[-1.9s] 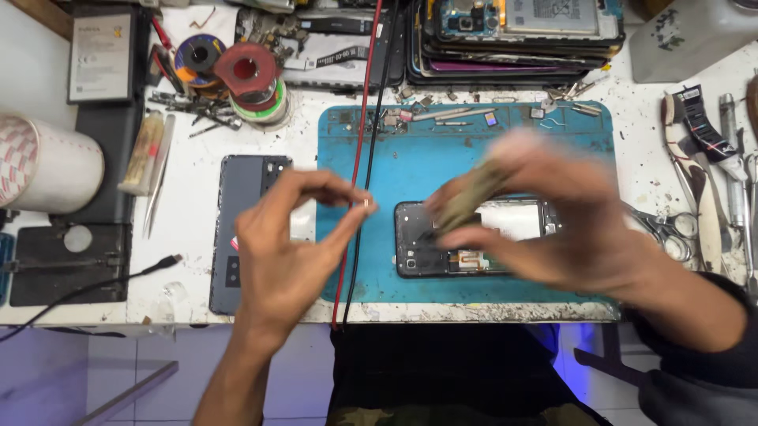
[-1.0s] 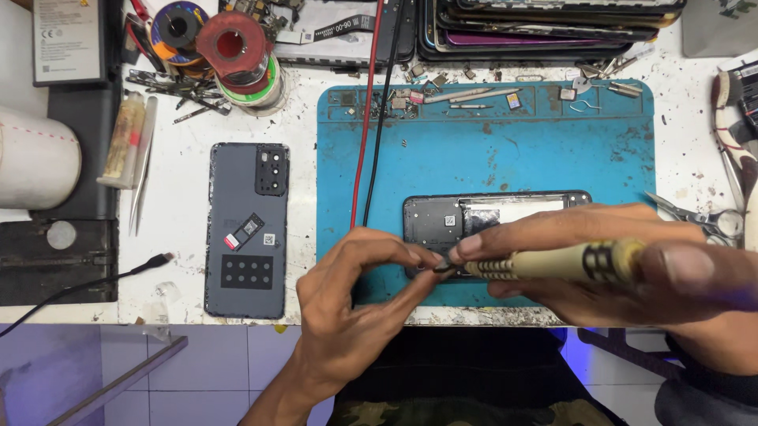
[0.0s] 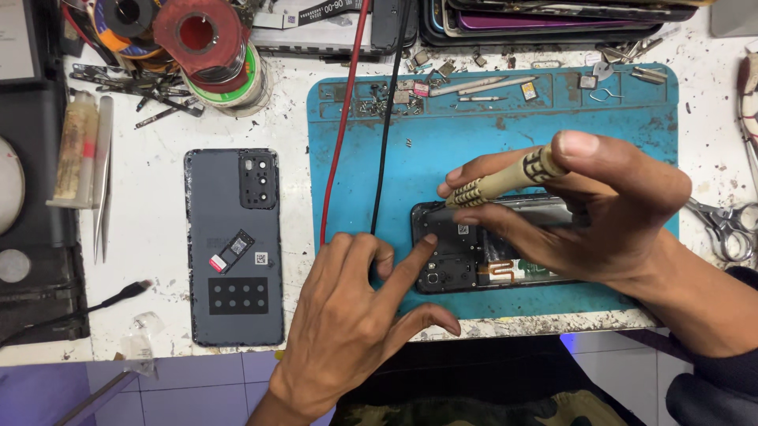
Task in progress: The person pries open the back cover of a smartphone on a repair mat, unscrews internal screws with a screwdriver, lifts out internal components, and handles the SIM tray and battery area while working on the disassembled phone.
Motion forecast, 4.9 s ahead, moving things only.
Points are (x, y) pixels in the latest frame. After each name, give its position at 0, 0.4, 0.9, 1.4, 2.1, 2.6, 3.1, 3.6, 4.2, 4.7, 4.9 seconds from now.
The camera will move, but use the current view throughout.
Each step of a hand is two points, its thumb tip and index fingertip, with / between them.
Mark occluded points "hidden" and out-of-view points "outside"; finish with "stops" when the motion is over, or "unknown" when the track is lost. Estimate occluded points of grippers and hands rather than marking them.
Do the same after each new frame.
cream-yellow screwdriver: (500, 181) (493, 186) (474, 198) (443, 113) (383, 132) (389, 122) (390, 126) (429, 151) (444, 166) (624, 263) (584, 271)
left hand: (453, 326)/(426, 242) (452, 324)/(425, 241) (446, 298)/(430, 226) (384, 140)/(381, 98) (358, 126)/(352, 103) (364, 121)/(354, 99) (342, 111)/(336, 96) (367, 129)/(337, 106) (406, 260)/(375, 257) (468, 299)/(427, 287) (470, 309)/(432, 292)
right hand: (480, 208)/(548, 128) (483, 210)/(534, 140) (456, 219)/(474, 173) (431, 155)/(465, 83) (371, 178)/(370, 98) (375, 160)/(386, 92) (382, 180)/(387, 99) (405, 197)/(432, 120) (422, 214)/(459, 122) (731, 179)/(520, 250) (706, 243)/(539, 271)

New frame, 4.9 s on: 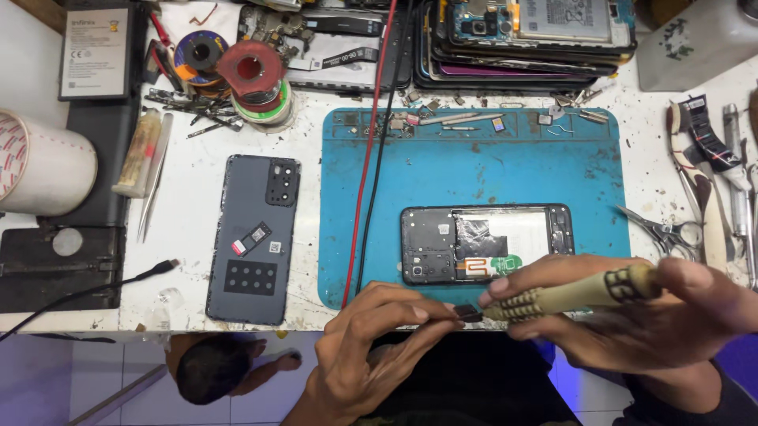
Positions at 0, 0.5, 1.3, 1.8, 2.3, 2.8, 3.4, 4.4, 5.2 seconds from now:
cream-yellow screwdriver: (559, 297) (509, 320) (519, 262) (513, 291) (507, 288) (505, 313) (484, 278) (431, 264) (469, 246)
blue-grey phone back cover: (253, 239) (253, 239) (253, 239) (253, 239) (253, 239) (253, 239) (253, 239) (253, 239) (231, 242)
black SIM tray with red-white card: (251, 238) (251, 238) (251, 238) (251, 238) (251, 238) (251, 238) (251, 238) (251, 238) (215, 311)
left hand: (456, 329)/(420, 305) (427, 299)/(398, 277) (425, 318)/(398, 263) (430, 318)/(406, 267) (433, 318)/(407, 267) (432, 313)/(410, 266) (414, 180)/(403, 163) (399, 161)/(386, 152) (399, 196)/(380, 180)
right hand: (656, 269)/(522, 299) (579, 330)/(478, 295) (592, 239)/(499, 261) (498, 313)/(509, 269) (499, 313)/(526, 272) (514, 305)/(472, 278) (467, 292)/(484, 264) (429, 310)/(445, 257) (463, 263)/(498, 210)

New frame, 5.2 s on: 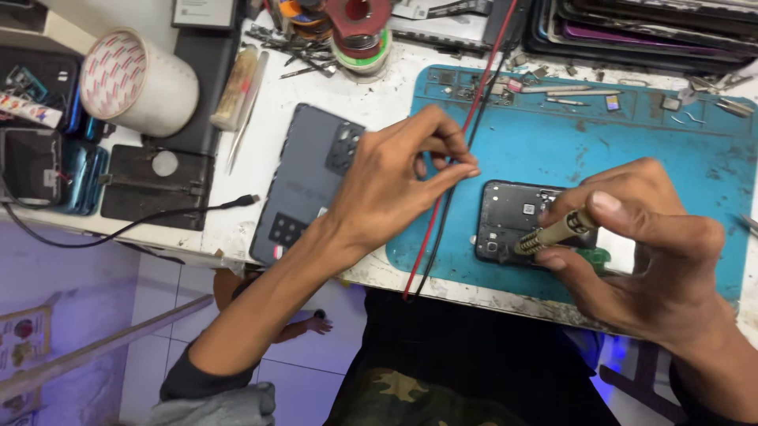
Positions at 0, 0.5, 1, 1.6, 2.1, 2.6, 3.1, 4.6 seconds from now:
cream-yellow screwdriver: (552, 233) (547, 264) (519, 256) (646, 330) (622, 349) (589, 308) (592, 287) hidden
black SIM tray with red-white card: (288, 252) hidden hidden (307, 230) stops
left hand: (475, 171)/(459, 151) (460, 112)/(439, 91) (401, 137)/(351, 114) (494, 328)/(469, 306) (478, 290)/(460, 274) (478, 275)/(467, 257) (492, 303)/(468, 247) (499, 245)/(454, 139)
right hand: (535, 251)/(603, 198) (520, 297)/(554, 240) (510, 298)/(534, 234) (574, 351)/(556, 306) (559, 355)/(525, 292) (554, 317)/(532, 266) (696, 278)/(556, 272) (496, 255)/(524, 207)

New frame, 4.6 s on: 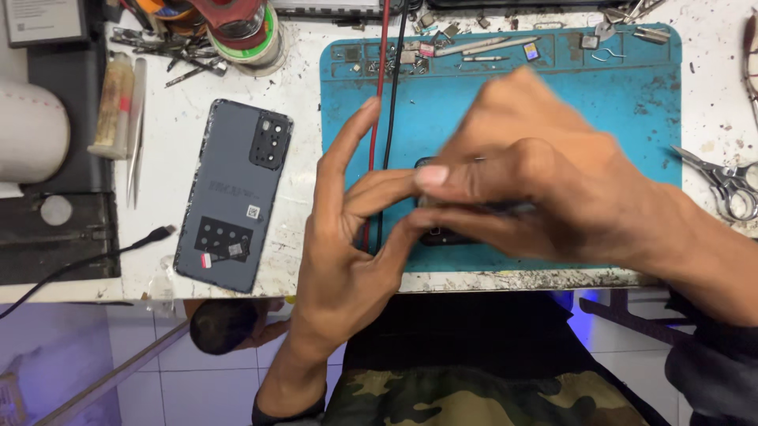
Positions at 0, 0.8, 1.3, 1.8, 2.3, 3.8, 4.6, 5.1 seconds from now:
cream-yellow screwdriver: hidden hidden hidden hidden hidden (662, 293) (683, 214) (699, 217)
left hand: (441, 219)/(369, 115) (377, 230)/(385, 195) (356, 132)/(365, 87) (346, 131)/(340, 89) (262, 98)/(241, 105) (487, 267)/(456, 234) (580, 345)/(557, 265) (580, 344)/(559, 270)
right hand: (437, 231)/(442, 181) (433, 235)/(379, 214) (387, 232)/(341, 162) (346, 220)/(346, 167) (359, 221)/(329, 176) (612, 302)/(594, 255) (676, 233)/(628, 202) (633, 234)/(643, 200)

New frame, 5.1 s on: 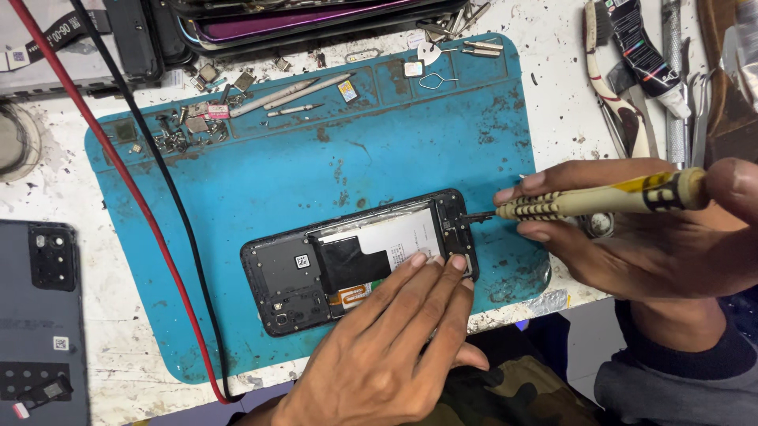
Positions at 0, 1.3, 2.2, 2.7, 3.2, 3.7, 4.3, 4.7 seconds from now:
cream-yellow screwdriver: (583, 201) (611, 237) (566, 241) (554, 222) (539, 198) (519, 168) (493, 181) (516, 86)
left hand: (484, 356)/(455, 283) (489, 361)/(466, 300) (491, 341)/(468, 282) (498, 281)/(480, 239) (505, 307)/(482, 235) (526, 357)/(469, 243) (509, 354)/(449, 232) (452, 313)/(424, 222)
right hand: (528, 225)/(530, 190) (559, 264)/(551, 218) (532, 273)/(547, 208) unknown

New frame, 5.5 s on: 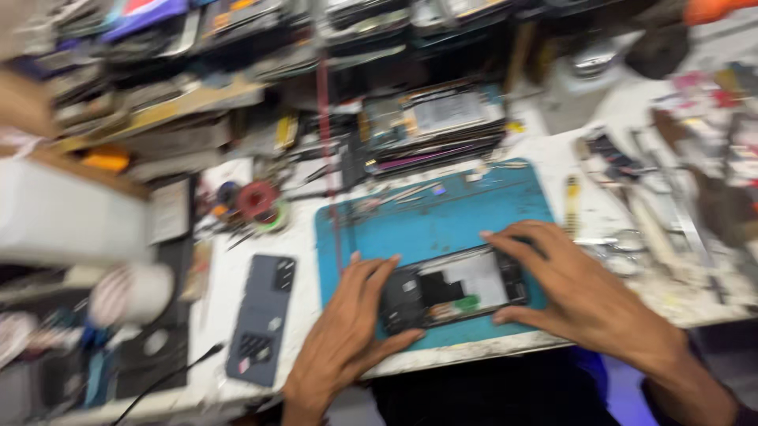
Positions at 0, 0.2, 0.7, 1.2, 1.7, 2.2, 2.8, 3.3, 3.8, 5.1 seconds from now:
opened black smartphone: (452, 289) (454, 297) (411, 280) (422, 271) (434, 282) (447, 290) (453, 300) (465, 289) (464, 288) (478, 303)
left hand: (418, 337)/(391, 260) (407, 345)/(390, 282) (356, 280)/(360, 246) (435, 264)/(415, 238) (451, 288)/(422, 251) (462, 293)/(445, 261) (476, 304)/(459, 276) (483, 302)/(474, 274) (487, 305)/(480, 279) (489, 305)/(478, 279)
right hand: (493, 319)/(484, 232) (489, 299)/(483, 224) (483, 289)/(500, 230) (538, 279)/(536, 263) (534, 321)/(547, 309) (508, 325)/(506, 315) (490, 316)/(502, 314) (508, 317)/(511, 278) (506, 306)/(507, 268) (496, 295)/(506, 262)

